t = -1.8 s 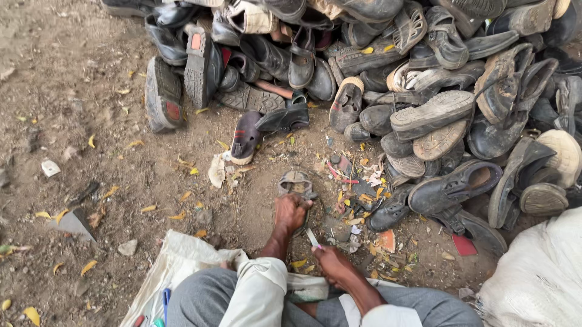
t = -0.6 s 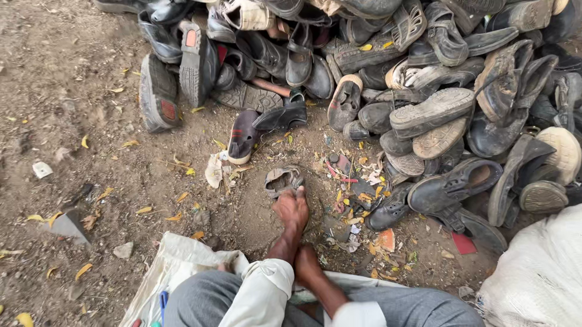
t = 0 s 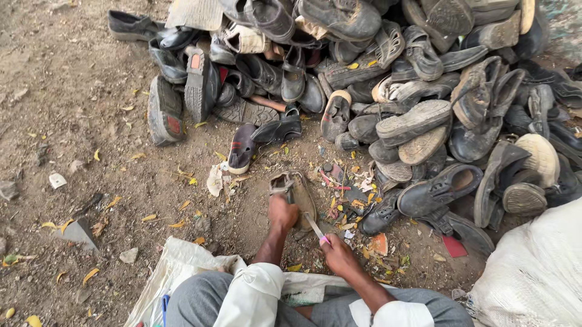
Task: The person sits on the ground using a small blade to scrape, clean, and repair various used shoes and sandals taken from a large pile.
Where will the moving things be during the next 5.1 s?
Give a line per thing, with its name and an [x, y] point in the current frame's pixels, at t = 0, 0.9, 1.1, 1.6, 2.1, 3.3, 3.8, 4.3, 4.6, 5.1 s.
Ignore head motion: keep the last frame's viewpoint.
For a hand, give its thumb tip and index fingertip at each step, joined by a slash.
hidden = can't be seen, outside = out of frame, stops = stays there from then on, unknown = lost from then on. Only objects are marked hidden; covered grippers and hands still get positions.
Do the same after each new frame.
pink-handled knife: [318, 233] [323, 201] [328, 203] [324, 209] [324, 214] [303, 229] [303, 224] [303, 217] [298, 217] [300, 222]
worn grey-brown shoe (upper): [289, 192] [287, 204] [299, 199] [294, 193] [297, 193] [286, 185] [291, 187] [288, 184] [284, 181] [284, 181]
tan shoe sole: [304, 202] [296, 210] [281, 215] [280, 202] [281, 201] [299, 197] [298, 199] [301, 193] [299, 187] [300, 184]
left hand: [292, 208]/[290, 200] [311, 206]/[311, 200] [303, 206]/[294, 198] [312, 205]/[311, 201] [313, 202]/[316, 198] [298, 186]/[299, 182] [294, 199]/[296, 203] [298, 198]/[295, 205] [296, 193]/[293, 201] [294, 192]/[294, 198]
right hand: [321, 240]/[324, 244] [326, 217]/[324, 220] [329, 216]/[327, 218] [326, 218]/[325, 217] [328, 222]/[325, 227] [303, 240]/[298, 250] [305, 231]/[299, 240] [303, 222]/[299, 227] [298, 224]/[291, 233] [300, 225]/[296, 234]

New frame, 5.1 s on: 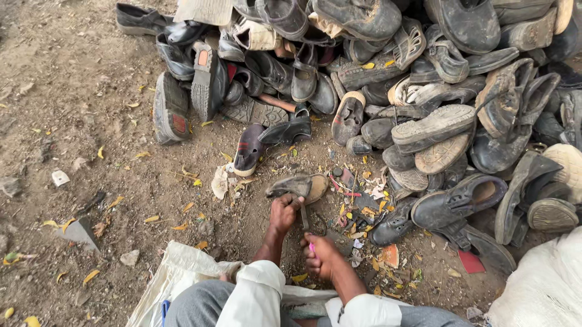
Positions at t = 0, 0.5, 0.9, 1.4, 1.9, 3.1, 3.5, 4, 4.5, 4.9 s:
pink-handled knife: [307, 231] [306, 216] [297, 238] [364, 241] [347, 228] [326, 231] [325, 224] [336, 219] [326, 227] [329, 227]
worn grey-brown shoe (upper): [292, 187] [290, 186] [282, 179] [156, 182] hidden hidden hidden hidden hidden hidden
tan shoe sole: [308, 192] [307, 189] [305, 191] [302, 204] [302, 204] hidden hidden hidden hidden hidden
small black shoe (upper): [286, 131] [286, 131] [286, 131] [286, 131] [286, 131] [286, 131] [294, 135] [310, 207] [310, 199] [315, 202]
left hand: [302, 199]/[302, 205] [302, 197]/[301, 206] [294, 189]/[296, 194] [168, 191]/[169, 191] [267, 219]/[258, 201] [285, 153]/[280, 132] [294, 157]/[285, 161] [305, 220]/[299, 214] [298, 216]/[295, 207] [304, 215]/[298, 201]
right hand: [308, 234]/[303, 244] [306, 223]/[299, 232] [295, 242]/[294, 247] [361, 263]/[357, 264] [345, 246]/[340, 252] [330, 246]/[331, 247] [330, 239]/[328, 239] [337, 235]/[336, 240] [332, 239]/[331, 243] [334, 239]/[334, 238]

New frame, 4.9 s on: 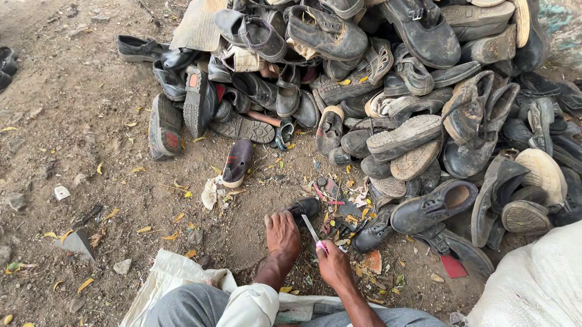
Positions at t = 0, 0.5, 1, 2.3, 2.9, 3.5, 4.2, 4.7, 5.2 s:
pink-handled knife: [315, 235] [318, 232] [314, 233] [322, 232] [322, 224] [326, 234] [332, 250] [326, 250] [317, 256]
small black shoe (upper): [300, 212] [304, 216] [297, 212] [296, 223] [296, 221] [298, 225] [296, 225] [298, 221] [297, 219]
left hand: [289, 224]/[284, 211] [292, 226]/[291, 218] [288, 225]/[287, 221] [301, 216]/[284, 213] [303, 211]/[290, 212] [301, 210]/[292, 210] [304, 213]/[295, 209] stops
right hand: [318, 246]/[320, 246] [322, 244]/[323, 245] [322, 247]/[323, 246] [327, 246]/[326, 246] [323, 238]/[324, 239] [323, 243]/[325, 244] [337, 258]/[336, 260] [330, 257]/[331, 268] [316, 264]/[317, 267]

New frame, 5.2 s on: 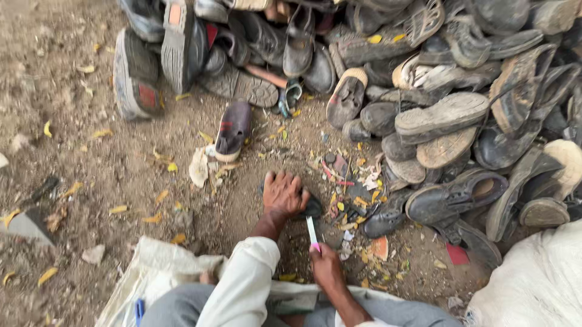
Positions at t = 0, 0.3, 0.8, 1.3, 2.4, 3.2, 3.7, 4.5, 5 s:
pink-handled knife: [313, 236] [315, 232] [323, 213] [315, 223] [308, 232] [311, 231] [302, 247] [296, 256] [292, 255]
left hand: [306, 191]/[296, 187] [310, 193]/[294, 190] [310, 205]/[290, 199] [309, 204]/[288, 203] [312, 201]/[293, 200] [313, 200]/[292, 201] [312, 198]/[291, 202] [309, 196]/[289, 201] [305, 193]/[290, 199]
right hand: [312, 245]/[312, 247] [316, 240]/[312, 243] [322, 221]/[322, 226] [314, 231]/[311, 235] [309, 242]/[312, 244] [313, 240]/[309, 249] [301, 252]/[303, 264] [290, 258]/[292, 273] [291, 257]/[286, 271]

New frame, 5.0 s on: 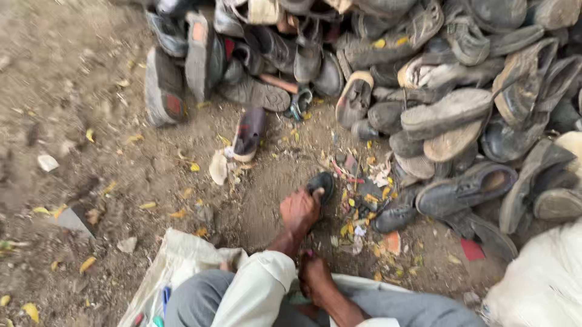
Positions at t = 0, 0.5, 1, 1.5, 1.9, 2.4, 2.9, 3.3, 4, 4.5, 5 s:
pink-handled knife: [308, 251] [308, 249] [330, 226] [329, 224] [330, 237] [323, 233] [319, 231] [328, 221] [328, 230] [326, 203] [328, 196]
small black shoe (upper): [316, 194] [316, 196] [314, 189] [311, 184] [312, 189] [309, 185] [306, 185] [300, 190] [299, 205] [301, 205] [308, 210]
left hand: [320, 191]/[306, 197] [320, 191]/[307, 198] [323, 201]/[310, 183] [335, 194]/[328, 191] [335, 198]/[322, 197] [335, 195]/[325, 194] [331, 188]/[321, 187] [333, 188]/[316, 184] [326, 221]/[317, 194] [328, 217]/[315, 194] [331, 201]/[313, 200]
right hand: [307, 253]/[303, 265] [305, 249]/[301, 264] [331, 231]/[331, 237] [329, 231]/[329, 242] [331, 245]/[328, 251] [322, 241]/[319, 250] [317, 234]/[315, 243] [324, 221]/[325, 229] [323, 234]/[327, 241] [327, 221]/[326, 226] [334, 214]/[330, 218]

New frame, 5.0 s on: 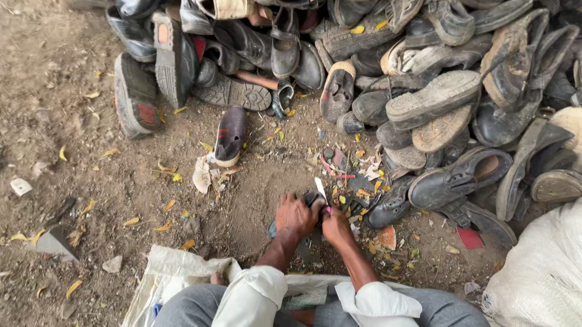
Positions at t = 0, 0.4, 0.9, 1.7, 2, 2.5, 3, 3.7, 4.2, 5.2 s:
pink-handled knife: [322, 193] [324, 219] [321, 228] hidden hidden hidden hidden [316, 246] [312, 252] [310, 228]
small black shoe (upper): [300, 211] [304, 208] [304, 210] [305, 202] [303, 201] [306, 202] [304, 203] [308, 205] [305, 199] [269, 178]
left hand: [323, 200]/[305, 200] [322, 199]/[302, 201] [319, 197]/[300, 199] [313, 201]/[299, 190] [310, 201]/[296, 190] [312, 202]/[300, 190] [311, 204]/[302, 193] [313, 201]/[305, 191] [310, 194]/[297, 182] [269, 167]/[269, 162]
right hand: [328, 212]/[325, 215] [322, 230]/[321, 229] [318, 235]/[315, 236] [318, 224]/[316, 223] [316, 222]/[313, 223] [311, 219]/[311, 227] [311, 229]/[310, 238] [312, 247]/[313, 257] [307, 254]/[309, 268] [315, 244]/[310, 244]

